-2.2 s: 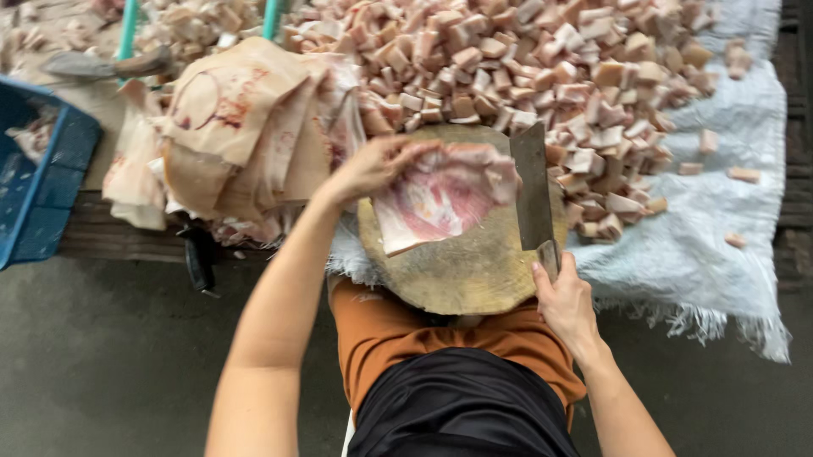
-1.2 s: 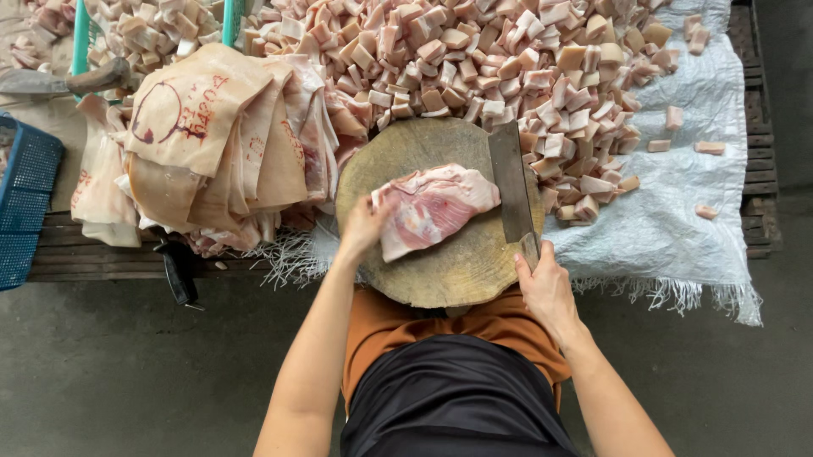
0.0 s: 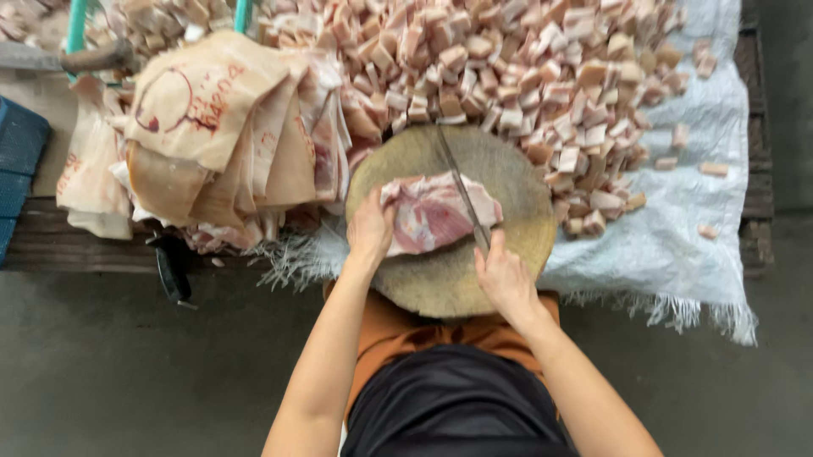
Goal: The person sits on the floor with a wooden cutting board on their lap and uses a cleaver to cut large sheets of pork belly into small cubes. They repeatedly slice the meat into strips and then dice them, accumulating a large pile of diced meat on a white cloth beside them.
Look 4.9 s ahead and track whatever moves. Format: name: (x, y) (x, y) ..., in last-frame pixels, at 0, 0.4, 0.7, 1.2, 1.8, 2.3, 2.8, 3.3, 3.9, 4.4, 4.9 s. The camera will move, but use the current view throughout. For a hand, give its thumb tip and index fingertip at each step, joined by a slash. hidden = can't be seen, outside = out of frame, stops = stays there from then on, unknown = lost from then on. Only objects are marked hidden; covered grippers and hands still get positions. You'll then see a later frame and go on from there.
steel cleaver: (464, 193) (468, 190) (451, 130) (505, 159) (500, 190) (484, 149) (460, 193) (465, 155) (469, 206) (506, 114) (447, 195)
left hand: (396, 203)/(383, 185) (454, 203)/(444, 186) (453, 205)/(454, 190) (423, 209)/(432, 188) (452, 195)/(449, 160) (420, 193)/(423, 166) (448, 207)/(433, 187) (432, 208)/(434, 195) (413, 209)/(414, 197) (362, 161)/(352, 128) (425, 195)/(417, 182)
right hand: (478, 240)/(495, 230) (482, 250)/(499, 238) (467, 193)/(486, 187) (499, 257)/(515, 246) (510, 259)/(522, 249) (506, 241)/(517, 229) (480, 258)/(496, 244) (483, 217)/(494, 207) (491, 273)/(505, 269) (524, 234)/(532, 218) (466, 257)/(484, 247)

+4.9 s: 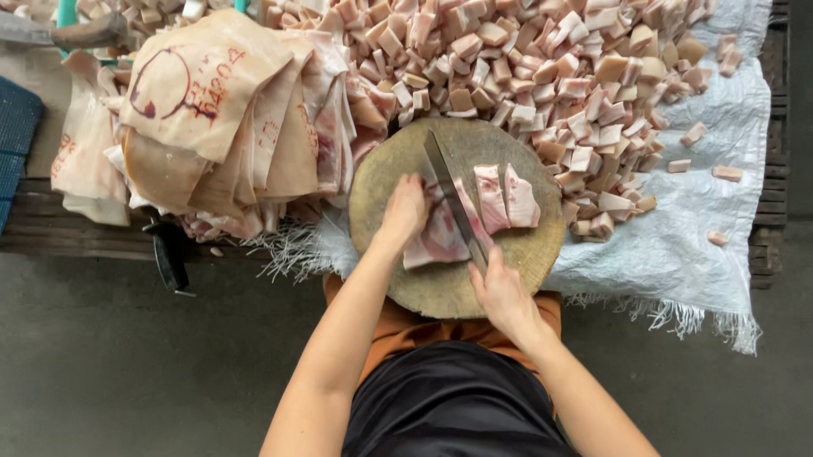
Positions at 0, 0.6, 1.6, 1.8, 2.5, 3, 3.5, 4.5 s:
steel cleaver: (453, 199) (435, 138) (485, 217) (484, 207) (449, 201) (423, 134) (515, 130) (474, 212)
pink pork belly slab: (440, 228) (442, 241) (437, 235) (448, 236) (444, 240) (445, 238) (437, 235) (432, 244)
left hand: (431, 197)/(423, 183) (434, 205)/(430, 194) (417, 196)/(418, 186) (437, 195)/(432, 174) (438, 208)/(424, 189) (440, 212)/(434, 194) (416, 205)/(411, 197) (397, 219)/(397, 204)
right hand: (471, 265)/(489, 254) (452, 195)/(467, 187) (502, 288)/(514, 281) (500, 282)/(512, 275) (469, 270)/(486, 262) (442, 197)/(464, 178) (524, 262)/(537, 254) (499, 280)/(513, 275)

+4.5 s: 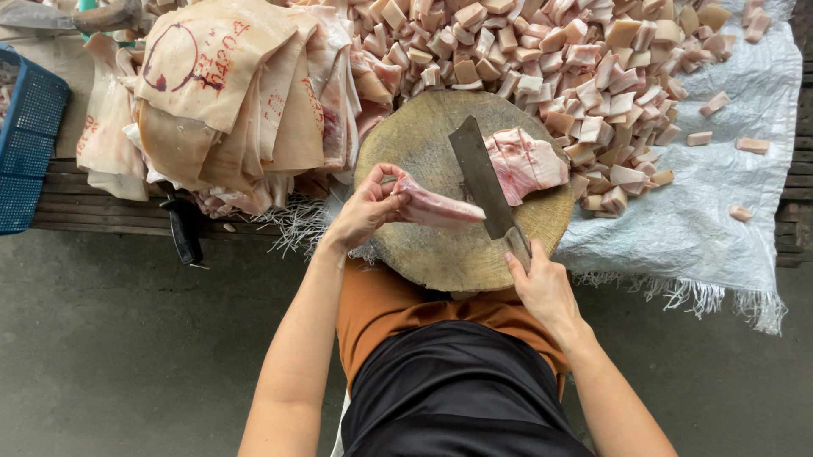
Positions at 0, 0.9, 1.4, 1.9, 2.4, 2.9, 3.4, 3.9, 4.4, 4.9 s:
steel cleaver: (484, 187) (485, 186) (484, 185) (484, 186) (483, 186) (485, 186) (487, 185) (483, 181) (479, 109) (437, 153)
pink pork belly slab: (432, 206) (446, 196) (450, 198) (435, 195) (434, 181) (439, 192) (437, 186) (447, 202) (442, 203) (451, 200)
left hand: (405, 192)/(405, 178) (441, 194)/(426, 172) (441, 202)/(438, 169) (438, 203)/(440, 186) (411, 202)/(406, 181) (404, 219)/(410, 209) (425, 214)/(422, 213) (442, 229)/(427, 217) (388, 185)/(372, 172) (449, 200)/(438, 184)
right hand: (509, 254)/(525, 250) (506, 254)/(522, 250) (506, 254)/(522, 250) (506, 254)/(521, 247) (507, 254)/(522, 246) (508, 255)/(524, 246) (508, 254)/(523, 248) (502, 248)/(516, 250) (486, 229)/(496, 218) (461, 214)/(478, 196)

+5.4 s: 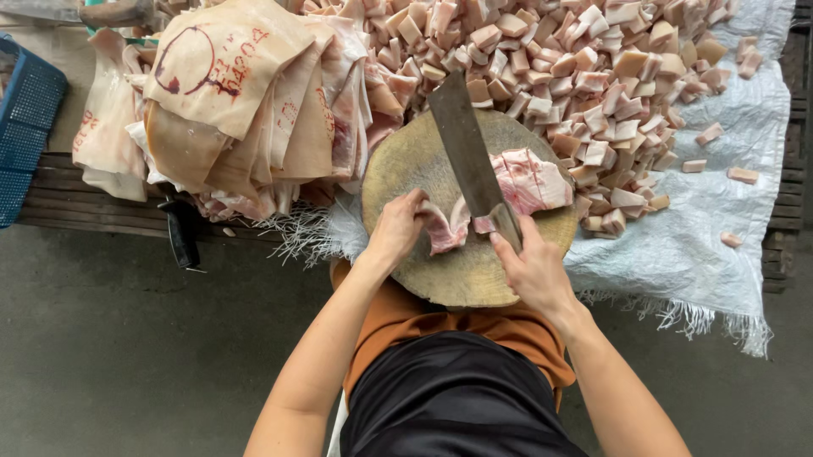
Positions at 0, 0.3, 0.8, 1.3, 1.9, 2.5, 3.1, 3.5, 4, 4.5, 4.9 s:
steel cleaver: (470, 155) (518, 144) (458, 218) (579, 199) (462, 221) (553, 200) (521, 178) (540, 147) (556, 116) (544, 155) (491, 201)
pink pork belly slab: (445, 226) (444, 225) (386, 216) (453, 209) (405, 205) (405, 204) stops
tapered pork strip: (554, 182) (554, 182) (554, 182) (554, 182) (444, 212) (494, 189) (484, 193) (489, 193) (479, 190) (484, 186) (500, 190)
left hand: (425, 215)/(424, 201) (429, 225)/(423, 217) (396, 224)/(390, 212) (441, 194)/(422, 179) (365, 179)/(369, 173) (472, 202)/(468, 185) (468, 195)/(461, 187) (475, 196)/(465, 189) (470, 192)/(467, 186) (465, 192)/(464, 170) (448, 209)/(436, 183)
right hand: (494, 233)/(503, 229) (500, 282)/(514, 264) (487, 287)/(496, 276) (585, 262)/(604, 253) (482, 292)/(492, 276) (548, 273)/(559, 266) (527, 250)/(542, 247) (529, 245)/(538, 240) (540, 242)/(548, 234) (540, 248)/(550, 240) (508, 270)/(518, 262)

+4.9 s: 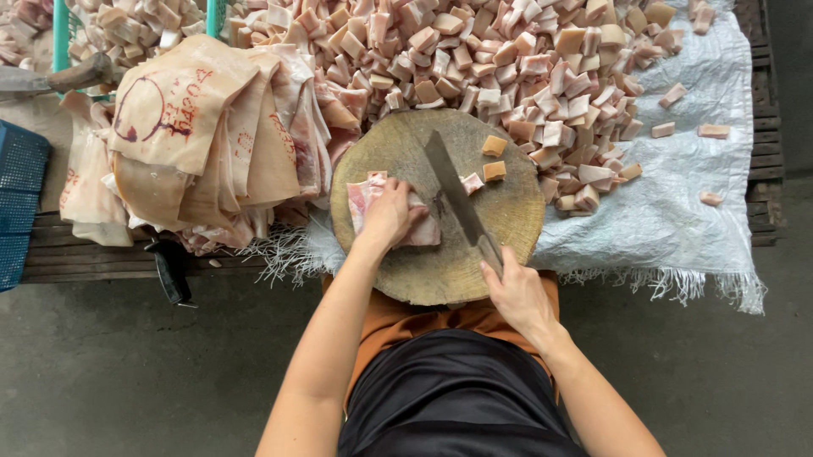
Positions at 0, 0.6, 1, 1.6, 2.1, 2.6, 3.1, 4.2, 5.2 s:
steel cleaver: (457, 197) (497, 193) (497, 195) (455, 190) (472, 131) (506, 147) (444, 187) (495, 177) (493, 105)
pink pork belly slab: (375, 207) (347, 220) stops
fatty pork strip: (424, 225) (421, 224) (440, 186) (443, 199) (448, 195) (438, 197) (431, 198) hidden hidden
pink pork strip: hidden (378, 231) (378, 231) (378, 231) (378, 231) (378, 231) (378, 231) (439, 216) (422, 197)
left hand: (423, 210)/(409, 188) (427, 211)/(412, 197) (435, 194)/(426, 191) (429, 203)/(421, 200) (438, 204)/(430, 203) (432, 205)/(427, 203) (427, 207)/(420, 208) (432, 213)/(431, 205) (428, 199)/(419, 192)
right hand: (483, 262)/(494, 252) (514, 262)/(529, 253) (509, 264)/(521, 254) (471, 252)/(491, 231) (484, 237)/(496, 228) (511, 236)/(518, 236) (469, 253)/(486, 248) (508, 251)/(513, 257) (495, 239)/(503, 225)

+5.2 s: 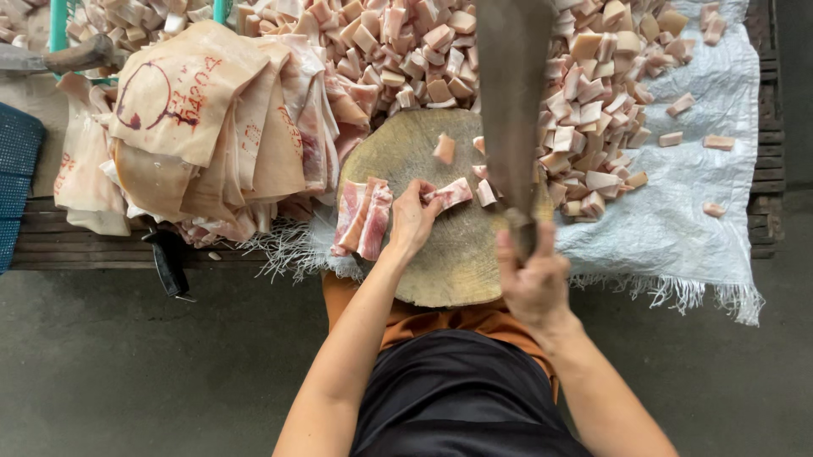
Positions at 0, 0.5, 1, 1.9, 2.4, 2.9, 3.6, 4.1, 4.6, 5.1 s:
steel cleaver: (513, 108) (510, 167) (464, 187) (477, 169) (455, 194) (485, 182) (472, 172) (462, 192) (448, 205) (447, 194)
pink pork strip: (447, 196) (449, 206) (437, 200) (435, 207) hidden hidden hidden hidden hidden hidden
pink pork strip: (376, 222) (376, 222) (376, 222) (376, 222) (393, 209) (436, 210) (425, 211) (425, 214) (431, 217) (436, 214)
left hand: (439, 199)/(430, 191) (438, 206)/(430, 200) (430, 206)/(423, 200) (439, 212)/(432, 187) (395, 234)/(379, 223) (419, 212)/(413, 210) (414, 213)/(411, 207) (417, 212)/(412, 208) (426, 210)/(419, 207) (424, 213)/(418, 200)
right hand: (507, 242)/(515, 229) (516, 249)/(520, 253) (489, 255)/(500, 255) (491, 243)/(495, 240) (482, 259)/(493, 255) (505, 252)/(516, 242) (496, 252)/(509, 235) (488, 261)/(503, 257) (470, 262)/(490, 255) (470, 268)/(485, 254)

